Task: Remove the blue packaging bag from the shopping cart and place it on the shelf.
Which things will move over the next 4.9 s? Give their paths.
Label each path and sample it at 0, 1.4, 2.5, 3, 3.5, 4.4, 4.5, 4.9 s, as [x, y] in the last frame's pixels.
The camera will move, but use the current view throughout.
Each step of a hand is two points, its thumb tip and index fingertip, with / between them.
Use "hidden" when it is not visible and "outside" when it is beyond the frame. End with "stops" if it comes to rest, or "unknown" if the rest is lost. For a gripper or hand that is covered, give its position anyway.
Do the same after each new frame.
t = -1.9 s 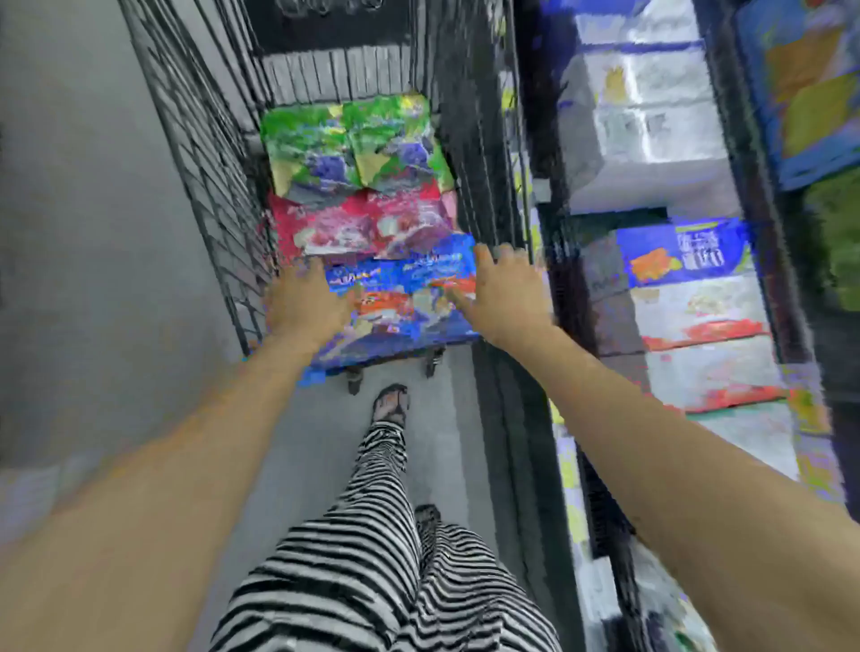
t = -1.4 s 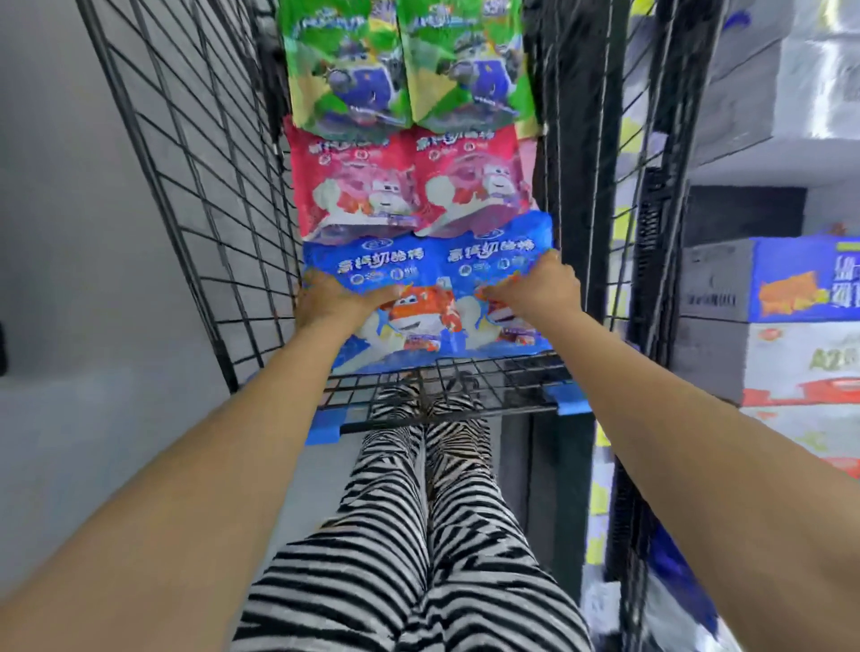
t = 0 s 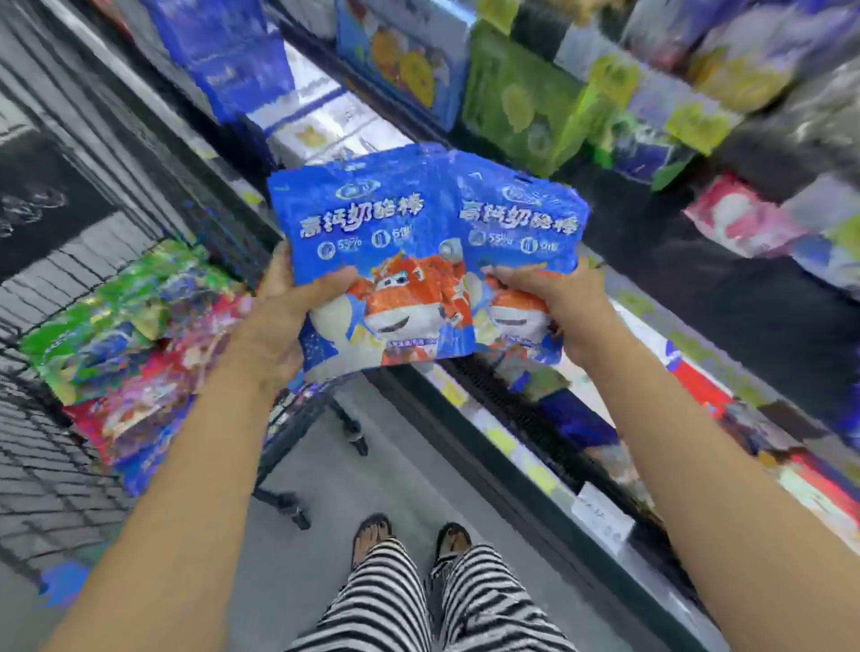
blue cheese stick bag: [517, 258] outside hidden hidden hidden hidden hidden hidden
blue cheese stick bag: [374, 259] [680, 280] [812, 327] outside outside stops
left hand: [352, 278]/[333, 237] [676, 269]/[692, 222] [761, 328]/[815, 257] [791, 310]/[831, 250] [792, 293]/[770, 247] [217, 374]/[162, 355] [193, 399]/[139, 386] [180, 427]/[128, 443]
right hand: [487, 279]/[500, 259] [852, 289]/outside [783, 346]/[852, 317] [830, 315]/outside [781, 309]/[831, 333] [274, 330]/[299, 286] [241, 343]/[269, 302] [241, 385]/[277, 346]

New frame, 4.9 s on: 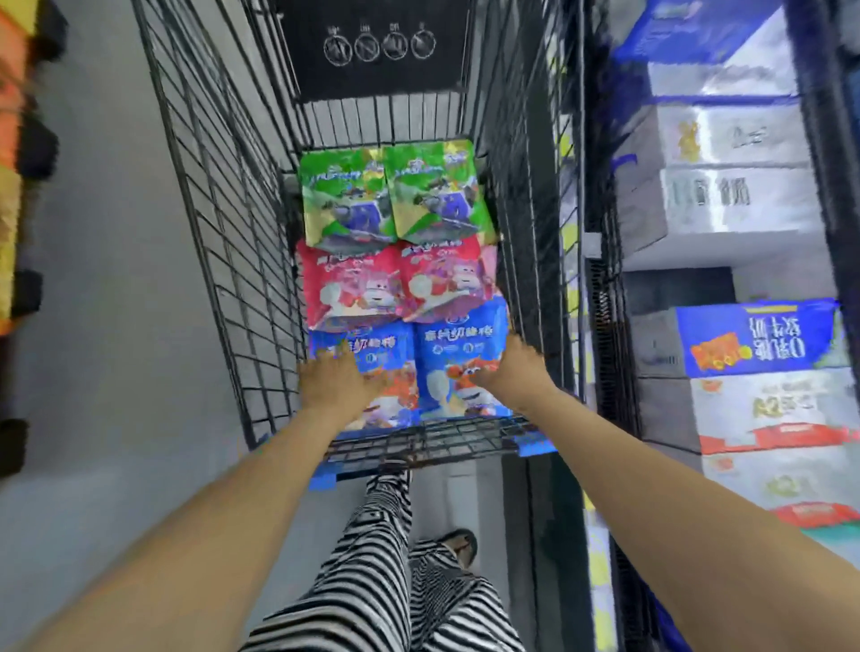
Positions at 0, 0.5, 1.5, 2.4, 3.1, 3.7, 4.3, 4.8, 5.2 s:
blue cheese stick bag: [461, 359] [463, 361] [855, 628] outside outside outside outside stops
blue cheese stick bag: [367, 378] [371, 373] [763, 558] outside outside outside outside outside outside
left hand: [389, 369]/[339, 338] [385, 362]/[348, 364] [704, 497]/[678, 451] outside outside outside outside outside outside
right hand: [456, 371]/[500, 347] [452, 374]/[476, 364] [852, 635]/outside outside outside outside outside outside outside

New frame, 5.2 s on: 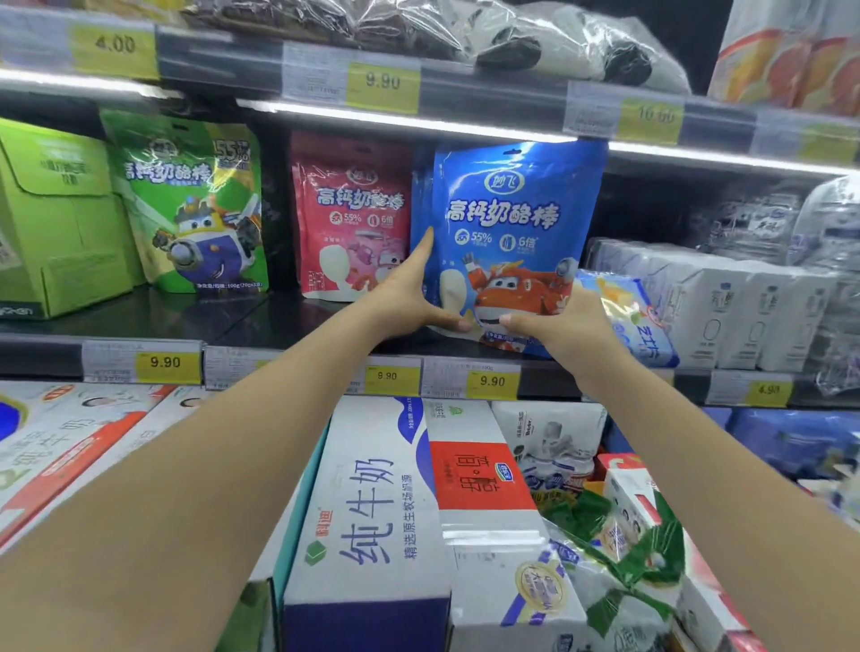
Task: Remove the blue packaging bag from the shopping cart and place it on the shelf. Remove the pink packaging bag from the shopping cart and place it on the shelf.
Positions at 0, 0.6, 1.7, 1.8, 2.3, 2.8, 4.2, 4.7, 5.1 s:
pink cheese stick bag: hidden hidden hidden hidden hidden hidden [188, 209] [301, 218] [343, 231]
pink cheese stick bag: hidden hidden hidden hidden hidden hidden outside [126, 310] [128, 305]
left hand: [471, 326]/[426, 230] [346, 255]/[286, 242] unknown
right hand: [501, 317]/[514, 294] [492, 337]/[550, 352] unknown

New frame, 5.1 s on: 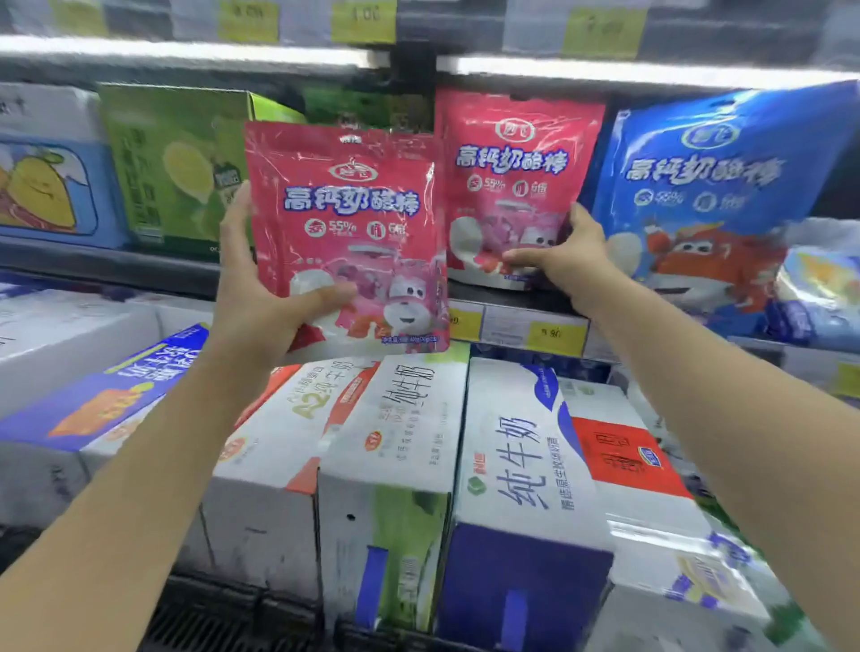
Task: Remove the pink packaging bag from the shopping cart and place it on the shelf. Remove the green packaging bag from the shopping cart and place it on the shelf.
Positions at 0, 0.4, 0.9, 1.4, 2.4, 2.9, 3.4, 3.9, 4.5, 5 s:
pink cheese stick bag: [513, 191] [514, 187] [513, 189] [455, 162] stops
pink cheese stick bag: [349, 242] [344, 232] [357, 230] [465, 207] [534, 188] stops
left hand: [363, 297]/[263, 186] [350, 289]/[251, 167] [356, 283]/[265, 164] [457, 248]/[386, 162] [501, 281]/[453, 172] [445, 233]/[376, 204] outside unknown
right hand: [501, 255]/[535, 214] [504, 250]/[544, 217] [499, 256]/[525, 250] [489, 242]/[483, 245] [523, 259]/[554, 213] [540, 268]/[583, 273] outside/[61, 162] unknown

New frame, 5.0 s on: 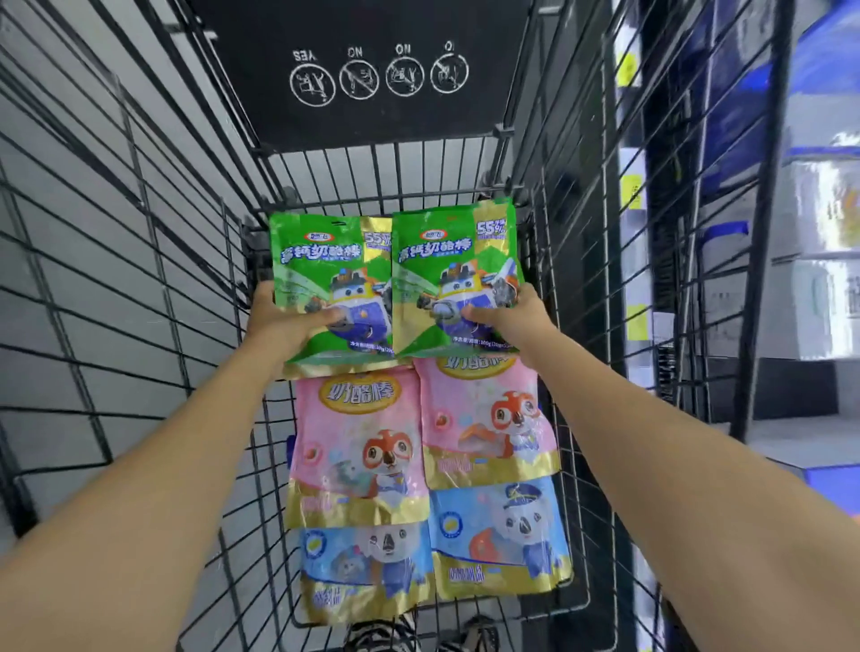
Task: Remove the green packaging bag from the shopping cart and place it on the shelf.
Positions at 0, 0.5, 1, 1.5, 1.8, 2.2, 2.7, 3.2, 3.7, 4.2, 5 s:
green cheese stick bag: [456, 278] [468, 341] outside outside outside outside outside outside outside outside outside
green cheese stick bag: [335, 288] [317, 352] outside outside outside outside outside outside outside outside outside
left hand: [344, 318]/[301, 293] [342, 401]/[264, 330] outside outside outside outside outside outside outside outside outside
right hand: [460, 316]/[492, 299] [462, 391]/[520, 314] outside outside outside outside outside outside outside outside outside

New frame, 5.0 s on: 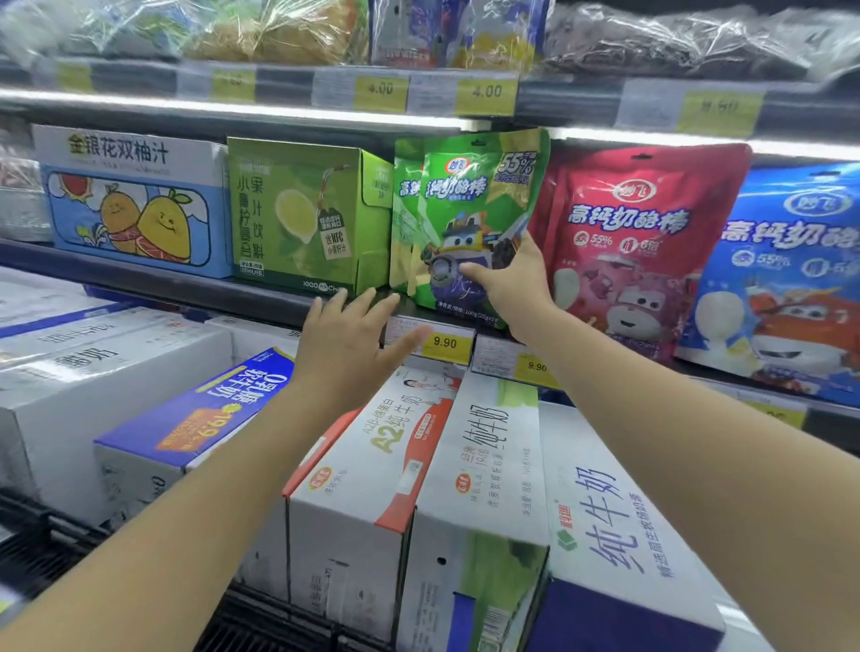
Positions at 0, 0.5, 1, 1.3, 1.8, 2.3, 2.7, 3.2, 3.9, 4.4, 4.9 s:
pink cheese stick bag: [636, 250] [636, 250] [636, 250] [636, 250] [636, 250] [636, 250] [636, 250] [636, 250] [611, 244] [592, 241] [600, 239]
green cheese stick bag: [476, 226] [466, 223] [464, 225] [467, 226] [439, 219] [442, 221] [448, 217] stops
left hand: [426, 329]/[394, 290] [436, 298]/[396, 269] [446, 202]/[394, 223] [454, 214]/[407, 226] [427, 258]/[360, 229] [427, 258]/[378, 246] [444, 241]/[403, 212] [538, 252]/[531, 236] [568, 268]/[530, 229] [549, 288]/[512, 232] [769, 305]/[716, 247]
right hand: [460, 263]/[495, 228] [462, 260]/[507, 243] [499, 251]/[503, 244] [509, 261]/[497, 255] [488, 259]/[478, 246] [497, 262]/[481, 248] [540, 273]/[553, 258] [683, 269]/[725, 228] [614, 270]/[681, 234] [592, 288]/[650, 254] [784, 309]/outside

